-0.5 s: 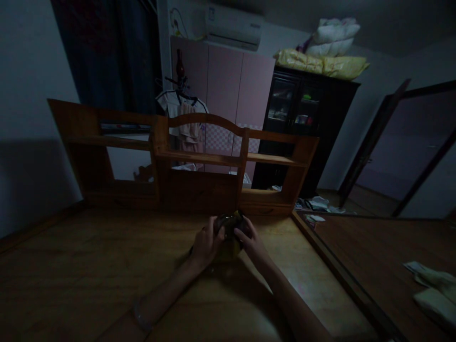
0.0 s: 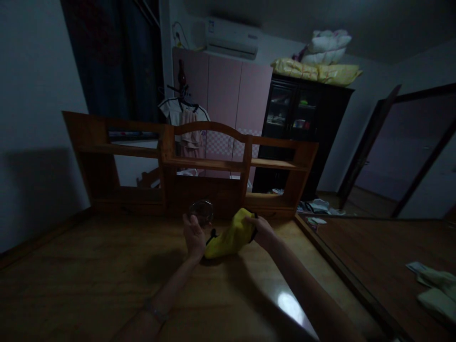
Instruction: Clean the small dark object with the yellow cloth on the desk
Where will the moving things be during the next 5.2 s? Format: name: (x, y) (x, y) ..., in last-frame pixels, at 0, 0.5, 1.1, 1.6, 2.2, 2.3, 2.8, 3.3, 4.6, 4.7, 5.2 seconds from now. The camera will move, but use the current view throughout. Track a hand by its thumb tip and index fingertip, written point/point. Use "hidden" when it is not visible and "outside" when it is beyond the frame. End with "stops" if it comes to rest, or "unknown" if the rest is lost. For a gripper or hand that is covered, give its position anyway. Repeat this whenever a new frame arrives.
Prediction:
yellow cloth with dark trim: (231, 237) (211, 214) (233, 249) (231, 252) (227, 254) (226, 254) (227, 256) (230, 258) stops
small round dark glass dish: (201, 213) (179, 204) (231, 229) (227, 231) (222, 229) (222, 229) (224, 232) (227, 233) (238, 244) stops
left hand: (193, 215)/(195, 212) (173, 211)/(175, 205) (226, 225)/(226, 231) (222, 226)/(219, 228) (216, 224)/(219, 227) (217, 224)/(218, 227) (219, 225)/(219, 228) (224, 226)/(221, 229) (238, 235)/(237, 240) (238, 235)/(237, 239) (237, 235)/(233, 240)
right hand: (244, 217)/(242, 212) (235, 189)/(223, 192) (257, 215)/(246, 215) (249, 238)/(247, 237) (243, 251)/(239, 253) (242, 247)/(238, 258) (245, 275)/(241, 288) (256, 261)/(253, 269) (256, 240)/(263, 249) (255, 235)/(259, 244) (257, 228)/(254, 232)

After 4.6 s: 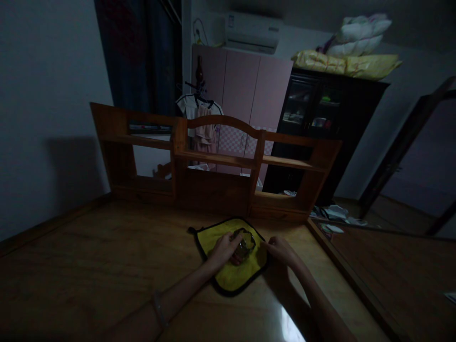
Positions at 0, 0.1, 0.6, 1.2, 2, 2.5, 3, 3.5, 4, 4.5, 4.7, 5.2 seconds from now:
right hand: (262, 242)/(269, 252) (262, 236)/(265, 246) (264, 229)/(260, 232) (253, 239)/(250, 236) (250, 245)/(241, 241) (250, 249)/(243, 239) (250, 248)/(243, 239) (250, 249)/(243, 244) (251, 248)/(246, 249) (251, 247)/(244, 248) stops

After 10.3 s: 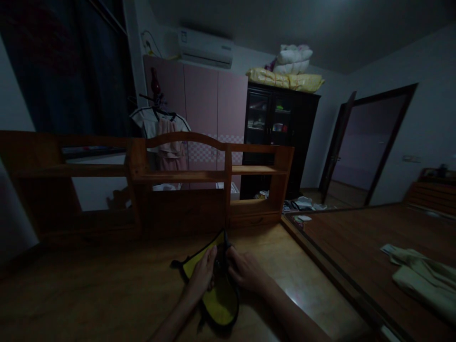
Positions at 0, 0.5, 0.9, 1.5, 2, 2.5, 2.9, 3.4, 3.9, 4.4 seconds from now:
left hand: (215, 250)/(218, 251) (221, 253)/(219, 259) (223, 255)/(218, 266) (219, 253)/(219, 260) (222, 255)/(219, 255) (220, 258)/(218, 256) stops
right hand: (230, 268)/(226, 256) (233, 273)/(227, 262) (233, 276)/(226, 263) (232, 285)/(221, 263) (233, 285)/(222, 267) (236, 269)/(226, 255) (234, 271)/(224, 256) (233, 273)/(222, 258) (233, 271)/(221, 257) (233, 265)/(224, 257)

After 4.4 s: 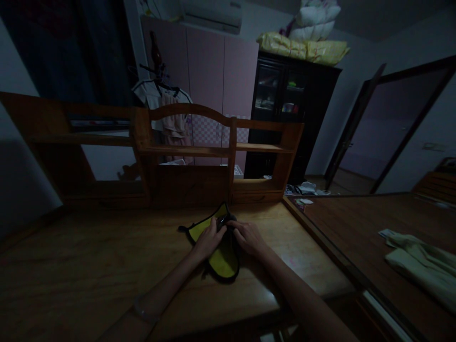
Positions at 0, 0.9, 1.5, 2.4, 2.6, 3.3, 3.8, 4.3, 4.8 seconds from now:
right hand: (234, 230)/(226, 223) (236, 230)/(227, 221) (236, 230)/(228, 223) (235, 224)/(234, 233) (236, 223)/(231, 234) (238, 226)/(233, 235) (237, 227)/(228, 234) (235, 232)/(226, 235) (234, 240)/(224, 230)

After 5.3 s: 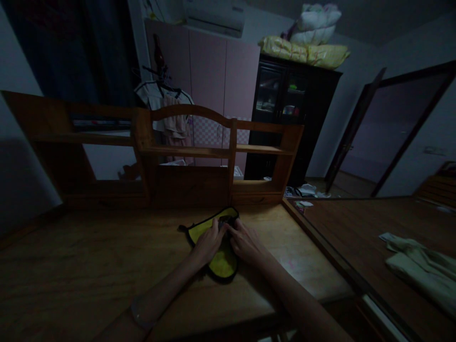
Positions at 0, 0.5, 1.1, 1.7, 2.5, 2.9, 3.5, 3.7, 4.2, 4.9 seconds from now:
left hand: (226, 227)/(222, 221) (226, 230)/(224, 222) (225, 224)/(224, 220) (222, 220)/(221, 224) (222, 222)/(220, 222) (221, 219)/(222, 227) (223, 221)/(221, 222) (219, 220)/(220, 221) stops

